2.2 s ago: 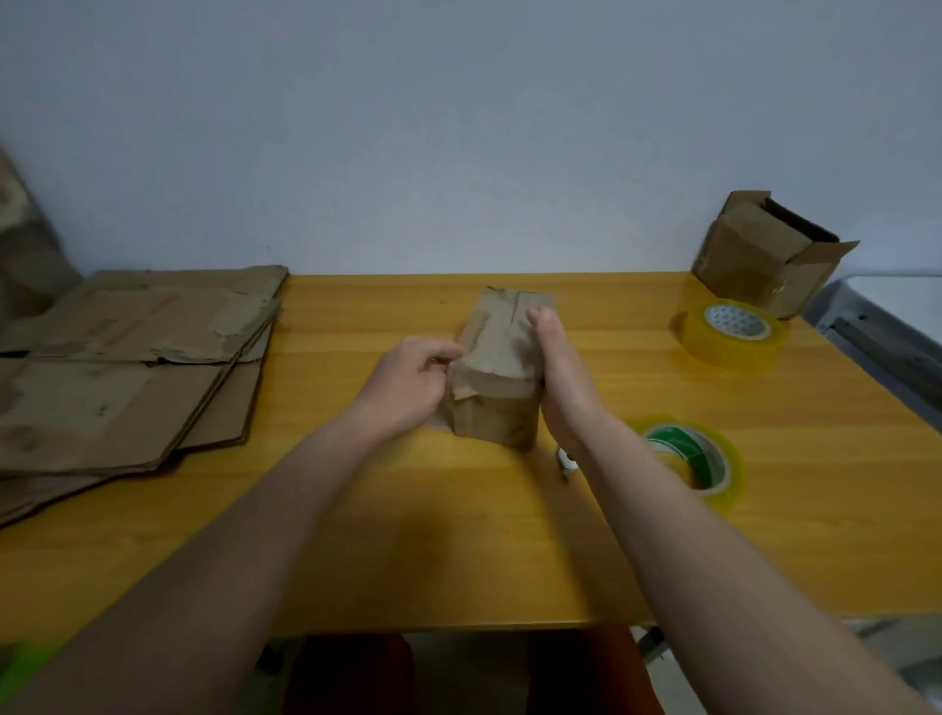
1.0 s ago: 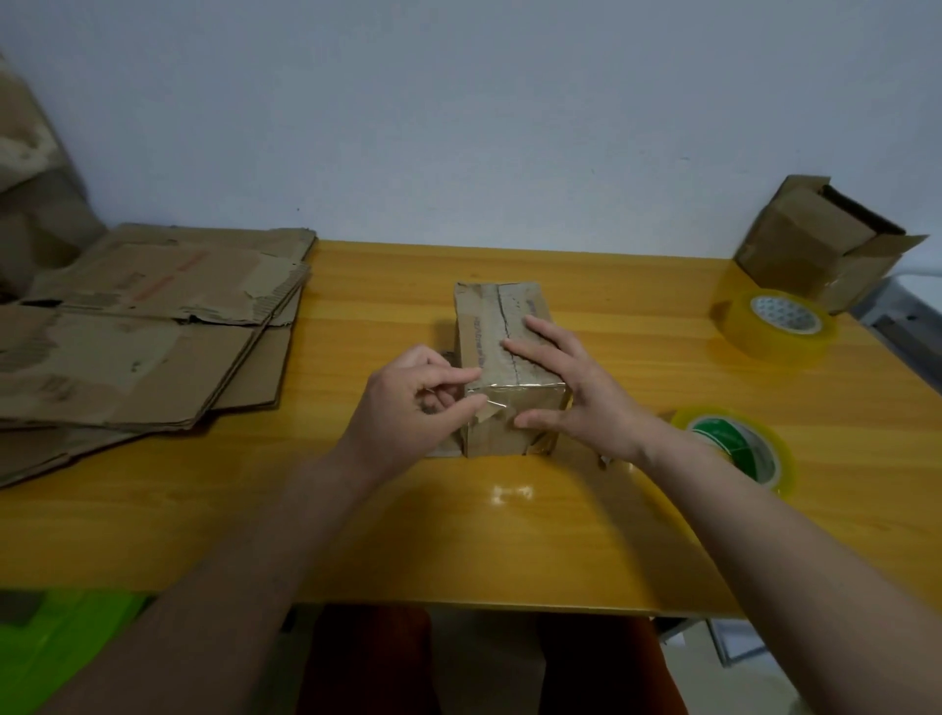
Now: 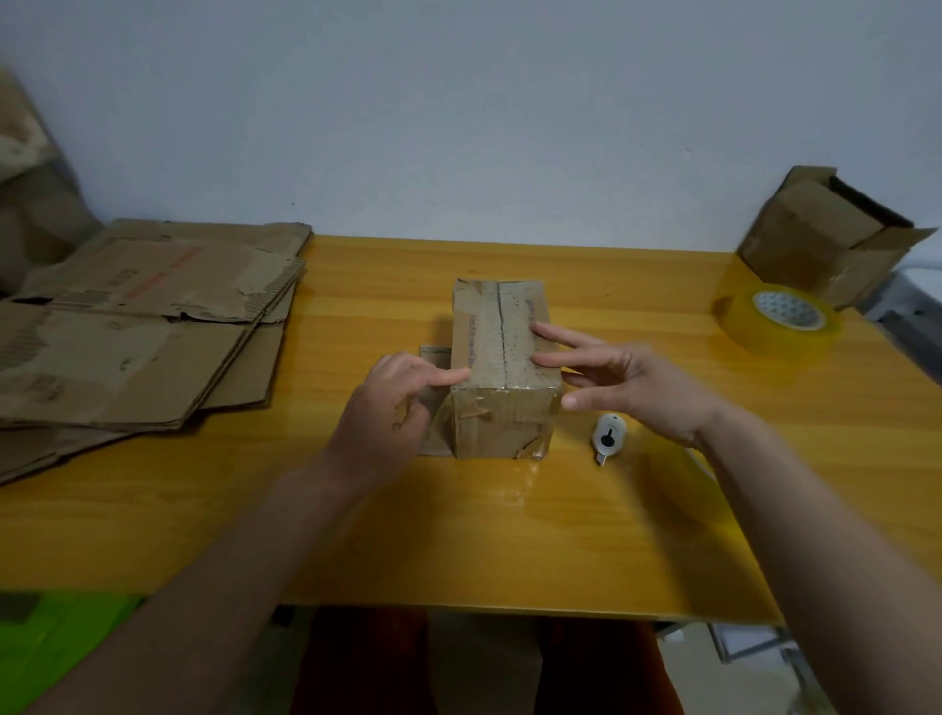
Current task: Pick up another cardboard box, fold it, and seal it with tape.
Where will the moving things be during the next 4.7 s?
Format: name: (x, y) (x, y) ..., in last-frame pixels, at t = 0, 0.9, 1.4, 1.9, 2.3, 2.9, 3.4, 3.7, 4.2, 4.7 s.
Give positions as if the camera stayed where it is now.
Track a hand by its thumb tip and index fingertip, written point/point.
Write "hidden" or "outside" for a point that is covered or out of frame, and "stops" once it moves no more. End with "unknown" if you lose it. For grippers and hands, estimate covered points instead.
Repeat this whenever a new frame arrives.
small cardboard box with purple print: (503, 369) (496, 367) (496, 366) (494, 365) (497, 366) (497, 365) (507, 364) (497, 365) (467, 383) (482, 344)
yellow tape roll with green core: (704, 475) (704, 475) (704, 475) (704, 475) (704, 475) (704, 475) (704, 475) (704, 475) (704, 475) (732, 471)
left hand: (411, 397)/(461, 360) (434, 388)/(467, 363) (469, 407)/(469, 367) (472, 385)/(464, 377) (463, 382)/(467, 372) (461, 365)/(453, 370) (503, 366)/(484, 329) (438, 365)/(463, 331) (550, 404)/(522, 336) (546, 411)/(584, 372)
right hand: (564, 413)/(533, 368) (480, 419)/(500, 337) (499, 430)/(498, 344) (472, 403)/(497, 352) (523, 396)/(504, 343) (535, 402)/(526, 365) (514, 359)/(503, 345) (529, 304)/(521, 278) (536, 366)/(557, 379) (716, 414)/(691, 406)

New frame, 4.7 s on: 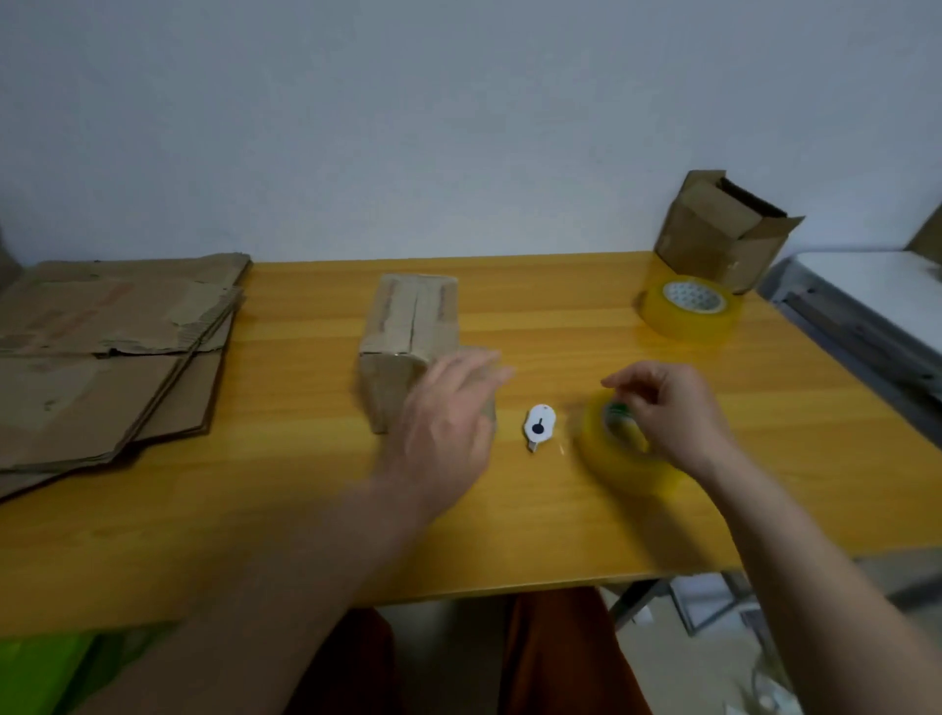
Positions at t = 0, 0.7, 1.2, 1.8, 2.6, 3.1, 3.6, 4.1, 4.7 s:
small cardboard box with purple print: (409, 348) (409, 348) (409, 348) (409, 348) (409, 348) (409, 348) (406, 347) (440, 338) (451, 338)
yellow tape roll with green core: (633, 439) (622, 424) (554, 423) (549, 392) (539, 369) (504, 381) (477, 387) (435, 439) (417, 454)
left hand: (466, 404)/(500, 366) (562, 436)/(562, 378) (476, 412)/(477, 414) (377, 419)/(378, 432) (339, 329)/(333, 360) (353, 364)/(366, 392) (397, 330)/(372, 347) (423, 354)/(388, 306) (432, 387)/(400, 300)
right hand: (623, 393)/(602, 387) (628, 471)/(623, 427) (558, 467)/(571, 384) (591, 409)/(580, 340) (590, 374)/(575, 320) (541, 387)/(527, 341) (511, 384)/(505, 339) (434, 441)/(434, 392) (543, 421)/(519, 414)

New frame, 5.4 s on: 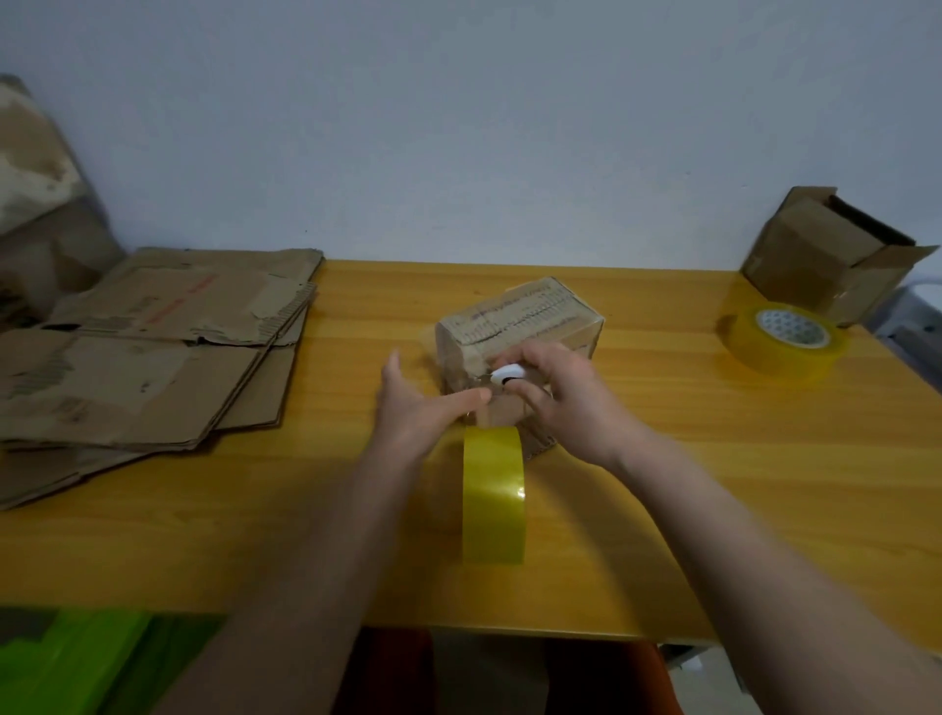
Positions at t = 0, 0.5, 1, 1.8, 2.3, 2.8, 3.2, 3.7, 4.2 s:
yellow tape roll with green core: (493, 492) (492, 496) (492, 499) (497, 504) (497, 508) (494, 530) (500, 532) (549, 510) (571, 504)
small white box cutter: (509, 377) (508, 398) (527, 395) (542, 397) (573, 424) (600, 448) stops
left hand: (491, 398)/(408, 360) (488, 424)/(491, 428) (488, 427)/(484, 429) (483, 431)/(474, 429) (492, 434)/(485, 432) (498, 445)/(492, 444) (502, 439)/(493, 447) (529, 444)/(502, 404) (559, 453)/(553, 427)
right hand: (507, 382)/(492, 370) (504, 409)/(493, 392) (531, 406)/(513, 388) (543, 411)/(526, 397) (546, 390)/(545, 373) (484, 383)/(462, 350) (508, 441)/(515, 457) (551, 424)/(560, 443) (574, 422)/(582, 442)

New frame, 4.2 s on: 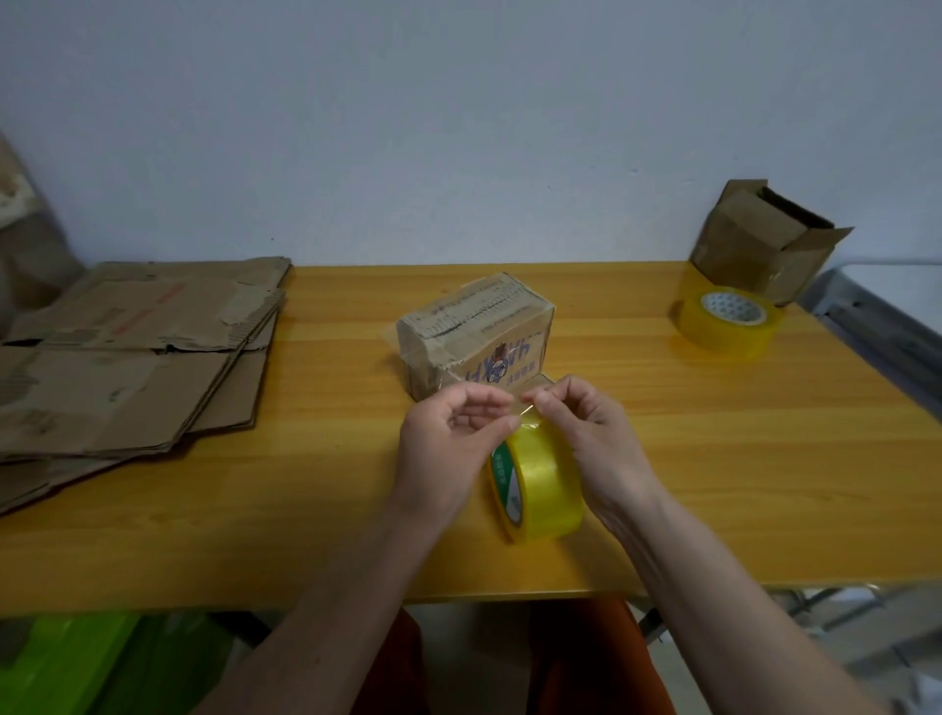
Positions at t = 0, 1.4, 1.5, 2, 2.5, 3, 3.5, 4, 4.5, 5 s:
small cardboard box with purple print: (477, 338) (485, 354) (480, 359) (441, 375) (423, 364) (418, 370) (409, 368) (410, 367) (416, 363) (413, 356)
yellow tape roll with green core: (534, 475) (710, 440) stops
left hand: (518, 425)/(511, 401) (461, 300)/(442, 306) (446, 310)/(428, 314) (391, 321)/(385, 319) (399, 342)/(432, 333) (434, 467)/(408, 345) (429, 411)/(411, 366) (423, 390)/(410, 363) (423, 382)/(410, 360) (410, 362)/(394, 334)
right hand: (531, 397)/(538, 413) (616, 405)/(632, 367) (561, 372)/(567, 338) (477, 277)/(460, 306) (438, 367)/(432, 341) (411, 416)/(423, 343) (440, 404)/(422, 360) (439, 389)/(424, 353) (447, 411)/(435, 361) (459, 406)/(443, 343)

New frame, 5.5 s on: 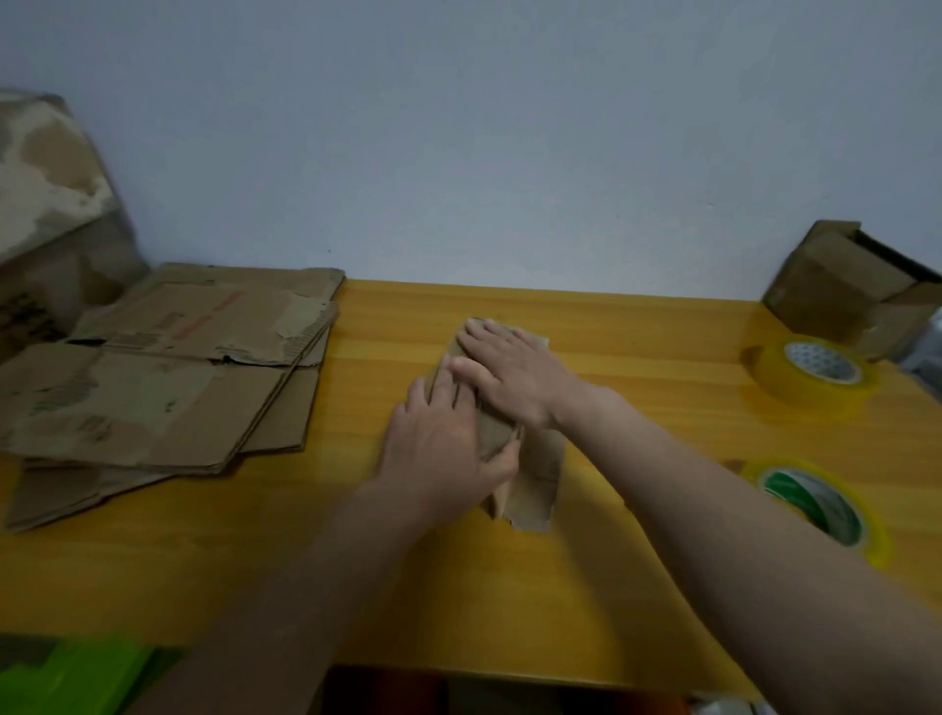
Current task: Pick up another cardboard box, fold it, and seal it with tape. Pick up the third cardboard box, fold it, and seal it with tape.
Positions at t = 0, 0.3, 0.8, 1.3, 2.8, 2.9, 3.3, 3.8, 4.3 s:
small cardboard box with purple print: (497, 419) (494, 424) (492, 355) (522, 420) (642, 339) (658, 329) (718, 305) (779, 301) (779, 296)
yellow tape roll with white patterned core: (815, 374) (815, 374) (815, 374) (815, 374) (815, 374) (815, 374) (815, 374) (818, 372) (835, 379)
left hand: (516, 432)/(471, 358) (517, 456)/(473, 359) (441, 350)/(441, 364) (527, 350)/(465, 336) (664, 337)/(638, 277) (676, 329)/(656, 275) (735, 301)/(723, 250) (777, 310)/(776, 260) (717, 339)/(707, 314)
right hand: (456, 360)/(460, 333) (482, 326)/(504, 350) (605, 377)/(604, 370) (544, 401)/(577, 366) (711, 298)/(707, 292) (723, 301)/(717, 294) (803, 302)/(799, 277) (846, 377)/(829, 342) (819, 359)/(798, 344)

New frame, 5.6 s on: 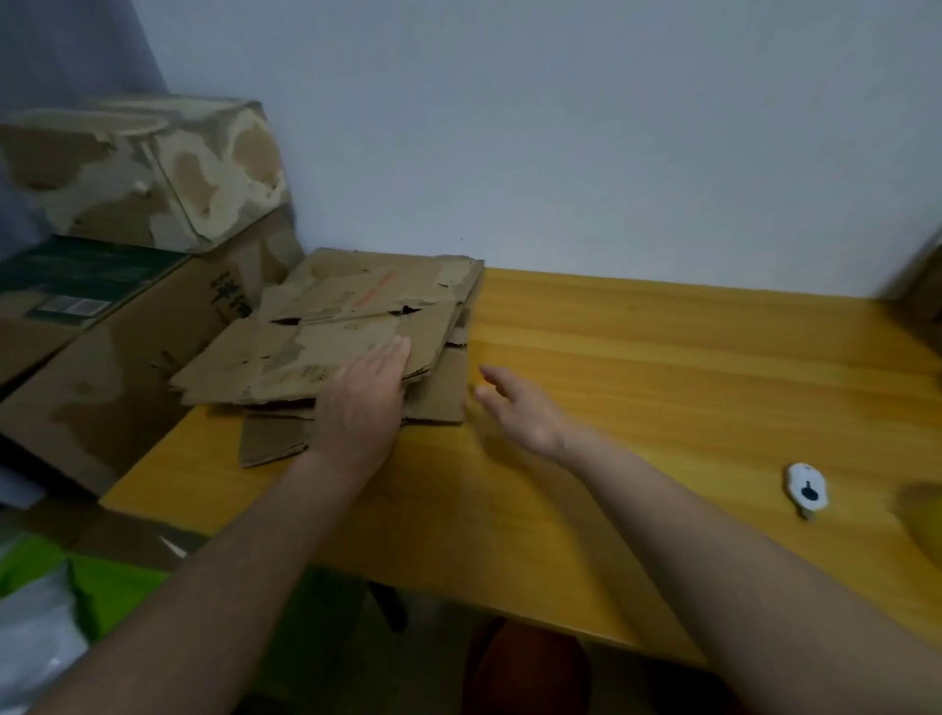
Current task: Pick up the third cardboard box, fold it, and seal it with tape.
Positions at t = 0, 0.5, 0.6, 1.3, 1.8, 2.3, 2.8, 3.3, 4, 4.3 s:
larger worn cardboard box with red print: (361, 324) (569, 399) (590, 398) (713, 329) (659, 335) (667, 357) (674, 362) (677, 396) (668, 399) (657, 394)
left hand: (388, 383)/(396, 347) (730, 421)/(686, 372) (711, 377)/(667, 320) (690, 243)/(700, 281) (558, 202)/(569, 224) (537, 294)/(520, 296) (582, 304)/(591, 194) (666, 309)/(585, 279) (698, 374)/(637, 301) (703, 379)/(639, 307)
right hand: (474, 387)/(480, 363) (679, 364)/(644, 372) (712, 366)/(676, 370) (815, 249)/(755, 286) (828, 261)/(829, 232) (798, 248)/(780, 214) (807, 247)/(799, 206) (851, 308)/(835, 276) (711, 356)/(717, 293) (687, 285)/(762, 192)

